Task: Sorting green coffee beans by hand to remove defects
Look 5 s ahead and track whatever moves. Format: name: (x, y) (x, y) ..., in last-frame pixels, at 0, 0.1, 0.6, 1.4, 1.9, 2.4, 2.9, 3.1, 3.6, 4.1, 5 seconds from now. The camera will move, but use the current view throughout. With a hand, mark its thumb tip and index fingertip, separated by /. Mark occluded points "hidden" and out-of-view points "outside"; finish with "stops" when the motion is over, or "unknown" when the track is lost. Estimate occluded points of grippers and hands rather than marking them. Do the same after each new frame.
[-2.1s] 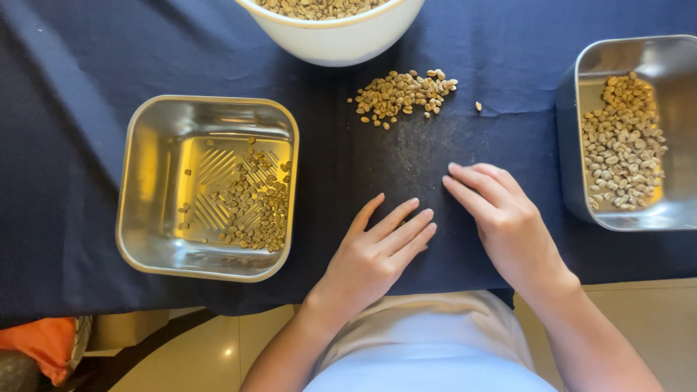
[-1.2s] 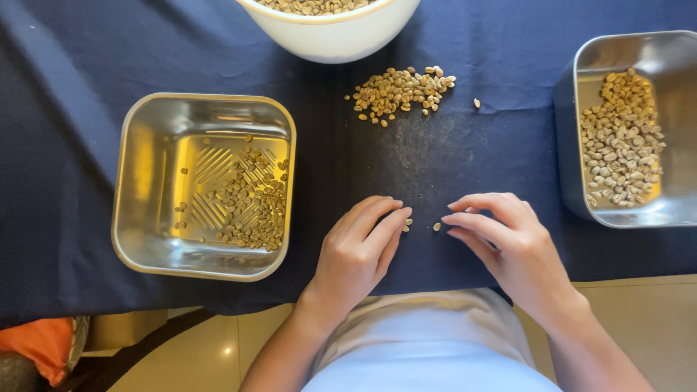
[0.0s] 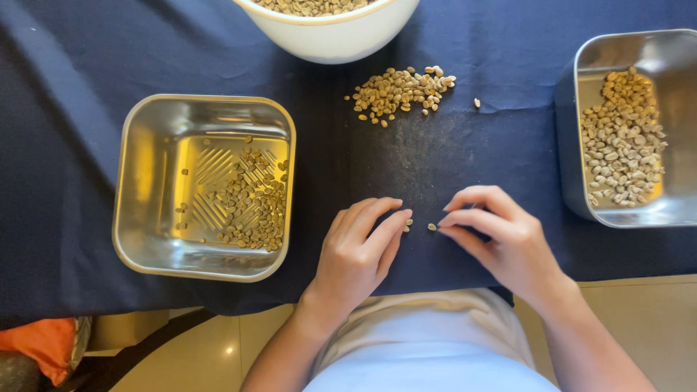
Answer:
left hand: (399, 220)/(409, 213) (396, 221)/(406, 210) (395, 219)/(408, 199) (372, 213)/(387, 193) (363, 207)/(377, 196) (358, 207)/(365, 196) (372, 217)/(364, 209) (400, 236)/(389, 236) (409, 238)/(399, 239) (405, 238)/(395, 238) (381, 211)/(386, 208)
right hand: (448, 223)/(445, 223) (459, 221)/(454, 218) (436, 234)/(434, 228) (420, 246)/(389, 232) (427, 232)/(425, 237) (290, 212)/(268, 184) (233, 188)/(238, 195) (277, 155)/(246, 143) (310, 197)/(307, 186) (260, 137)/(268, 130) (388, 194)/(369, 175)

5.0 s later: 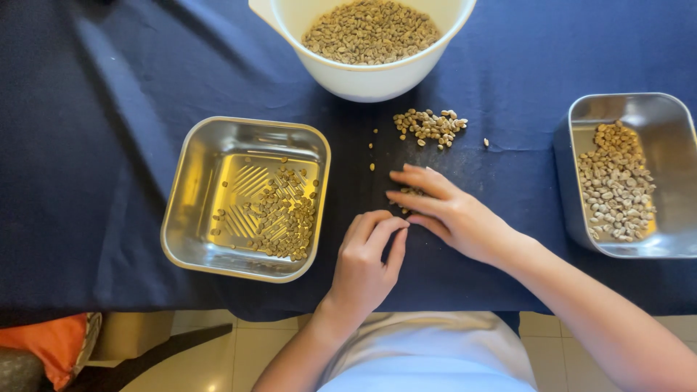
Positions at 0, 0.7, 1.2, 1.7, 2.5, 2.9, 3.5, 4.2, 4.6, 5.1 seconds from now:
handful of green coffee beans: (408, 199) (435, 224) stops
left hand: (401, 228)/(405, 225) (424, 242)/(431, 233) (410, 231)/(415, 221) (404, 229)/(414, 221) stops
right hand: (407, 214)/(391, 196) (468, 235)/(449, 226) (431, 228)/(431, 223) (457, 224)/(451, 222) (486, 202)/(469, 192) (424, 209)/(423, 200) (426, 197)/(427, 189) (428, 188)/(429, 192) (441, 198)/(437, 187) (456, 179)/(453, 189)

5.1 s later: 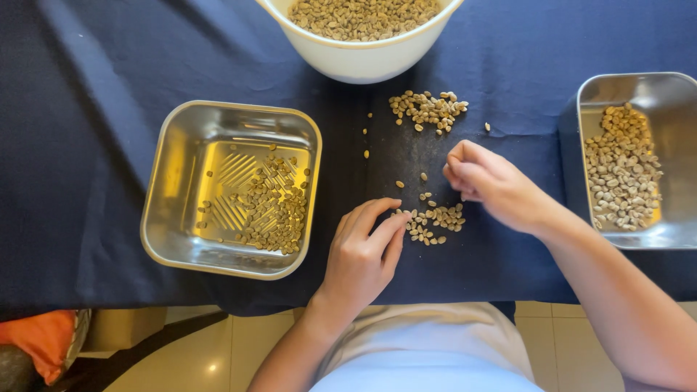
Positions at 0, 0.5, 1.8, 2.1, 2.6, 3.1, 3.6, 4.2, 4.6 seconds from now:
few pale coffee beans: hidden hidden hidden (480, 193) hidden hidden hidden (468, 217) hidden
left hand: (400, 222)/(410, 216) (400, 224)/(409, 216) (400, 223)/(409, 217) (400, 225)/(407, 216) (397, 221)/(406, 215) (399, 221)/(408, 215) (400, 222)/(411, 216) (396, 219)/(406, 213) (389, 212)/(395, 210)
right hand: (456, 168)/(452, 179) (429, 198)/(428, 190) (426, 197)/(428, 194) (478, 183)/(484, 191) (450, 228)/(445, 216) (447, 222)/(444, 217) (445, 225)/(442, 218) (459, 208)/(444, 226) (416, 230)/(416, 222)

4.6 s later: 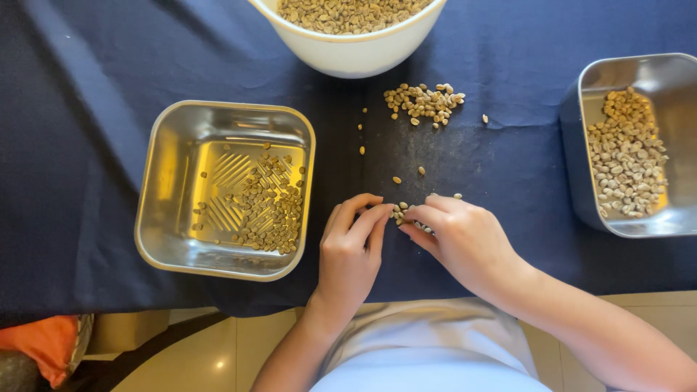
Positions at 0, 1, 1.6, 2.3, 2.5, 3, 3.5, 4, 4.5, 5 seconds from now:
handful of green coffee beans: (412, 219) (412, 219) (412, 219) (412, 219) (412, 219) (412, 219) (412, 219) (433, 221) (433, 220) (421, 227)
left hand: (383, 210)/(390, 207) (383, 226)/(375, 185) (385, 216)/(388, 190) (379, 216)/(397, 202) (379, 216)/(397, 202) (379, 216)/(394, 205) (383, 217)/(398, 208) (412, 231)/(418, 218) (397, 223)/(411, 212) (395, 220)/(410, 210)
right hand: (412, 227)/(412, 219) (398, 204)/(394, 196) (410, 208)/(413, 204) (414, 234)/(419, 228) (415, 234)/(420, 227) (677, 120)/(675, 130) (473, 232)/(454, 224) (438, 224)/(427, 217) (454, 210)/(439, 196) (446, 206)/(439, 210)

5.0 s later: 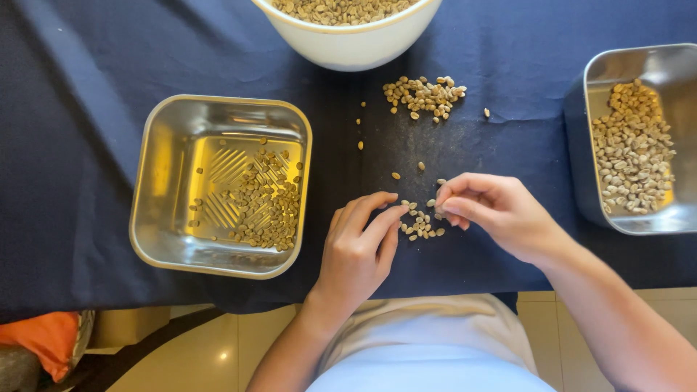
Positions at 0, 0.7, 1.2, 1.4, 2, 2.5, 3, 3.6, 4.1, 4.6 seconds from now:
left hand: (393, 218)/(407, 207) (395, 219)/(408, 209) (391, 217)/(402, 208) (388, 213)/(394, 207) (404, 219)/(396, 218) (382, 208)/(386, 205) stops
right hand: (444, 203)/(437, 207) (419, 213)/(424, 210) (420, 206)/(418, 199) (434, 187)/(431, 183) (420, 210)/(416, 207) (403, 210)/(412, 209) (421, 196)/(420, 189) (408, 199)/(419, 197) (411, 200)/(417, 194) (397, 182)/(402, 174)

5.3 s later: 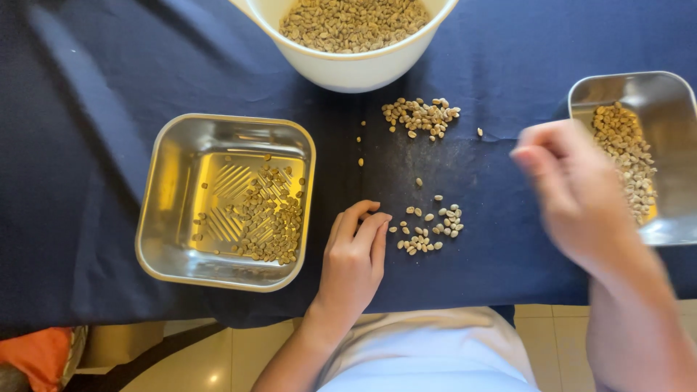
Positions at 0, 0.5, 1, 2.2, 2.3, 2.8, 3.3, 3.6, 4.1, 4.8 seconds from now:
right hand: (525, 150)/(521, 156) (556, 169)/(547, 156) (464, 220)/(468, 218) (451, 231)/(454, 232) (446, 215)/(450, 217) (479, 188)/(461, 196) (446, 256)/(445, 234) (443, 243)/(440, 235) (462, 232)/(455, 224) (620, 169)/(609, 147)

